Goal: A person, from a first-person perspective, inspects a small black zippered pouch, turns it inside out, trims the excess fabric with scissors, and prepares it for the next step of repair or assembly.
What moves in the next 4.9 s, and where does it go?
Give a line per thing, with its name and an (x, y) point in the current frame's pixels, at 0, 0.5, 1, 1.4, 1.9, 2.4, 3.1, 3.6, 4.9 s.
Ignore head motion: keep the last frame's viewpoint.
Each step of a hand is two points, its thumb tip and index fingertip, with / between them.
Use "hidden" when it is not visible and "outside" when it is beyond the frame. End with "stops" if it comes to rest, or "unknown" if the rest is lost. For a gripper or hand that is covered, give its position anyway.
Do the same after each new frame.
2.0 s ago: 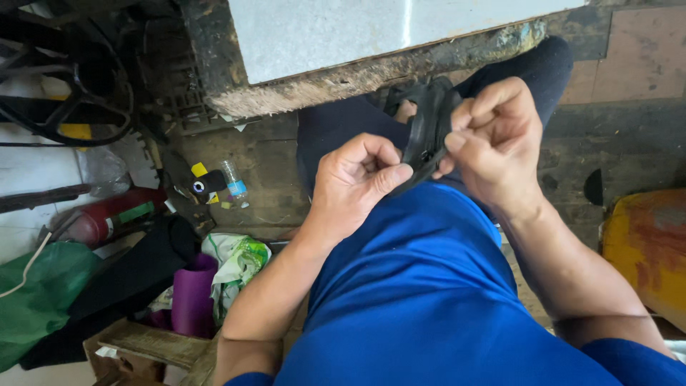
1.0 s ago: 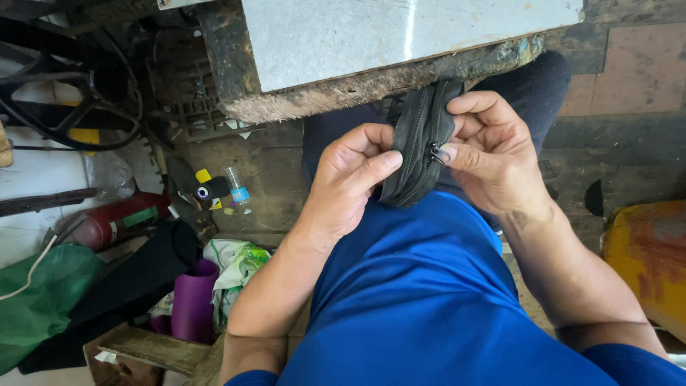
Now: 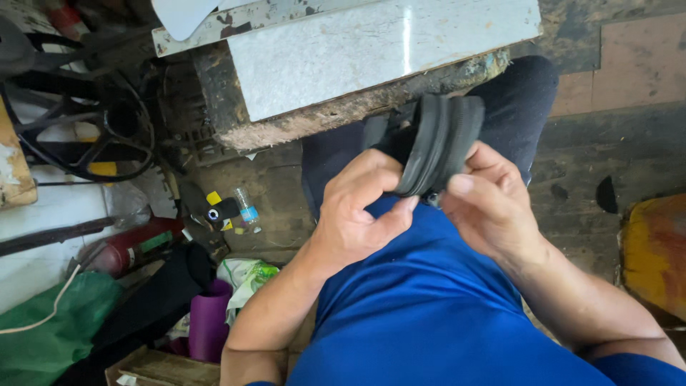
black zippered pouch: (434, 145) (433, 143) (433, 150) (410, 152) (439, 157) (422, 164) (409, 186) (413, 200) (400, 184)
left hand: (424, 203)/(409, 200) (415, 195)/(407, 194) (416, 206)/(411, 201) (372, 181)/(390, 171) (384, 171)/(402, 165) (398, 186)/(401, 176) (367, 211)/(378, 198) (373, 209)/(377, 185) (389, 186)/(387, 173)
right hand: (450, 181)/(447, 162) (424, 190)/(424, 169) (437, 193)/(431, 174) (403, 204)/(404, 182) (406, 222)/(391, 182) (399, 236)/(392, 200) (446, 186)/(429, 141) (428, 183)/(440, 169) (418, 191)/(433, 169)

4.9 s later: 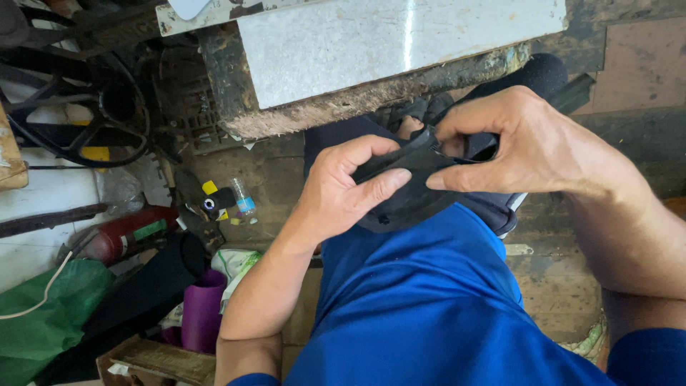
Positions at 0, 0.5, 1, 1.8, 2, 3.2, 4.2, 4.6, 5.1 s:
black zippered pouch: (416, 180) (419, 174) (415, 147) (395, 129) (405, 135) (397, 124) (367, 163) (365, 178) (390, 154)
left hand: (405, 181)/(403, 168) (413, 171)/(410, 158) (377, 166)/(374, 164) (337, 138)/(339, 120) (361, 152)/(370, 133) (367, 172)/(348, 94) (329, 161)/(321, 123) (332, 233)/(333, 172) (358, 221)/(345, 133)
right hand: (435, 188)/(450, 166) (429, 167)/(465, 167) (445, 147)/(473, 144) (451, 140)/(472, 133) (423, 162)/(435, 81) (442, 90)/(440, 89) (418, 131)/(435, 108) (431, 183)/(431, 140) (439, 118)/(446, 93)

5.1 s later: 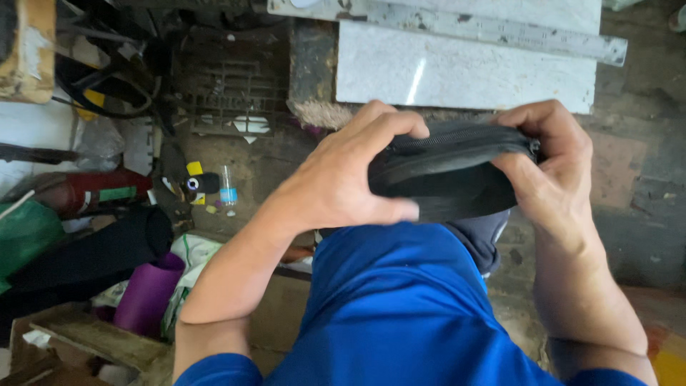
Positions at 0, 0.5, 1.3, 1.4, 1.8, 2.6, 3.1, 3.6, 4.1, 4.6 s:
black zippered pouch: (450, 169) (425, 180) (470, 111) (467, 105) (463, 39) (425, 9) (405, 4) (409, 27) (410, 0) outside
left hand: (411, 218)/(426, 140) (424, 158)/(427, 160) (387, 155)/(419, 84) (425, 197)/(420, 96) (429, 63)/(399, 5) outside (372, 4)/outside (363, 23)/(349, 11) (489, 66)/(442, 34) outside
right hand: (494, 152)/(505, 134) (454, 199)/(453, 153) (521, 90)/(522, 96) (521, 86)/(522, 91) (516, 29)/(515, 23) (478, 16)/(478, 21) (460, 47)/(455, 43) (476, 44)/(473, 32) (464, 47)/(483, 14) (418, 76)/(448, 24)

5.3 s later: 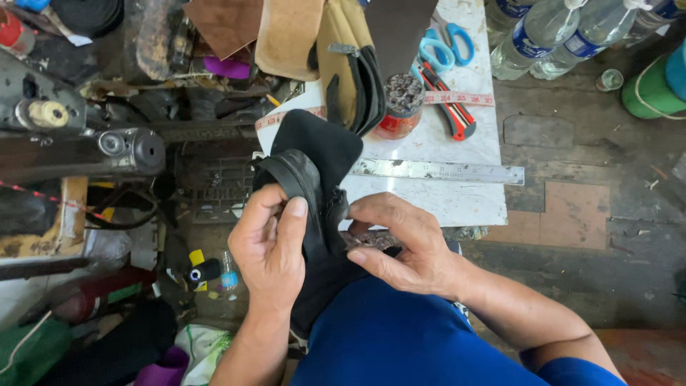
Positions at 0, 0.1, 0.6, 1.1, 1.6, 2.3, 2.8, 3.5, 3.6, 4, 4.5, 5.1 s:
black zippered pouch: (309, 182) (318, 185) (338, 178) (330, 178) (327, 180) (293, 192) (294, 194) (328, 207) (334, 207) (340, 205) (347, 223) (352, 231)
large blue-handled scissors: (446, 34) (446, 34) (446, 34) (448, 38) (450, 30) (500, 40) (568, 76) (408, 205) (406, 198) (401, 193) (404, 194) (414, 205)
left hand: (299, 203)/(305, 199) (303, 207)/(308, 202) (314, 200)/(313, 189) (301, 197)/(302, 187) (298, 195)/(303, 193) (301, 189)/(291, 166) (296, 192)/(300, 185) (336, 199)/(346, 194) (345, 197)/(353, 194) (354, 187)/(359, 194) (372, 194)/(380, 189) (381, 199)/(379, 208)
right hand: (351, 258)/(350, 218) (358, 256)/(356, 223) (473, 69)/(477, 76) (457, 33)/(459, 20) (455, 51)/(456, 30) (517, 66)/(514, 39) (578, 105)/(546, 91) (443, 256)/(404, 207) (435, 250)/(399, 203) (428, 244)/(398, 203) (423, 246)/(401, 205) (436, 256)/(416, 224)

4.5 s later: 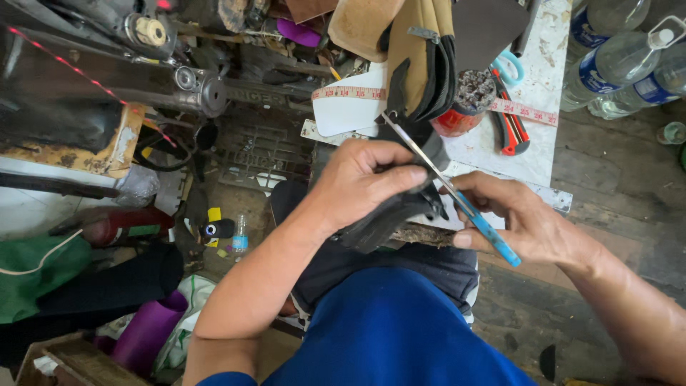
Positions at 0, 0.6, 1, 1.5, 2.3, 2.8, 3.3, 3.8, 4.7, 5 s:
black zippered pouch: (391, 204) (394, 212) (392, 218) (390, 222) (347, 192) (343, 194) (362, 176) (373, 159) (371, 166) (376, 167)
large blue-handled scissors: (451, 191) (461, 202) (457, 203) (453, 203) (539, 88) (528, 82) stops
black fabric offcut strip: hidden hidden hidden hidden (420, 153) (398, 150) (448, 85) (497, 22) stops
left hand: (423, 181)/(432, 178) (432, 188)/(426, 197) (429, 192)/(425, 202) (424, 196)/(420, 204) (305, 171)/(319, 164) (317, 171)/(326, 157) (348, 160)/(352, 149) (376, 171)/(377, 141) (381, 212)/(380, 186) (386, 222)/(381, 188)
right hand: (458, 246)/(443, 202) (471, 257)/(454, 223) (463, 254)/(453, 222) (461, 257)/(451, 227) (522, 100)/(549, 81) (436, 174)/(440, 182) (530, 54)/(536, 24) (419, 186)/(416, 176) (407, 199)/(402, 183) (410, 200)/(404, 184)

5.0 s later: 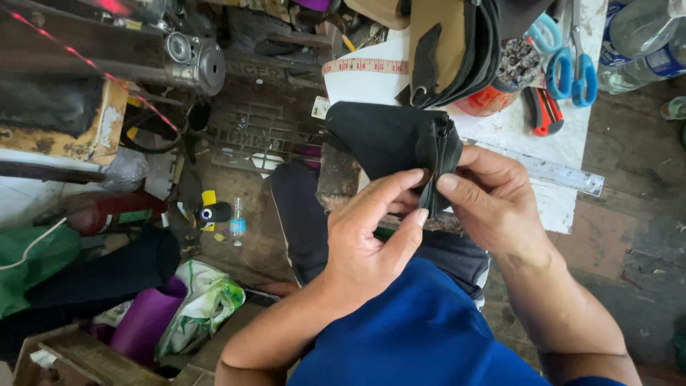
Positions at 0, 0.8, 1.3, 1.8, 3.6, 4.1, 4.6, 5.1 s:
black zippered pouch: (407, 152) (430, 162) (433, 180) (440, 211) (450, 203) (458, 208) (459, 213) (454, 216)
left hand: (422, 216)/(418, 178) (344, 161)/(326, 110) (359, 172)/(338, 136) (395, 209)/(401, 144) (428, 186)/(431, 176) (406, 194)/(429, 203) (425, 207)/(438, 218) (429, 212)/(437, 222)
right hand: (445, 189)/(437, 171) (470, 200)/(487, 195) (486, 190)/(480, 186) (468, 201)/(461, 201) unknown

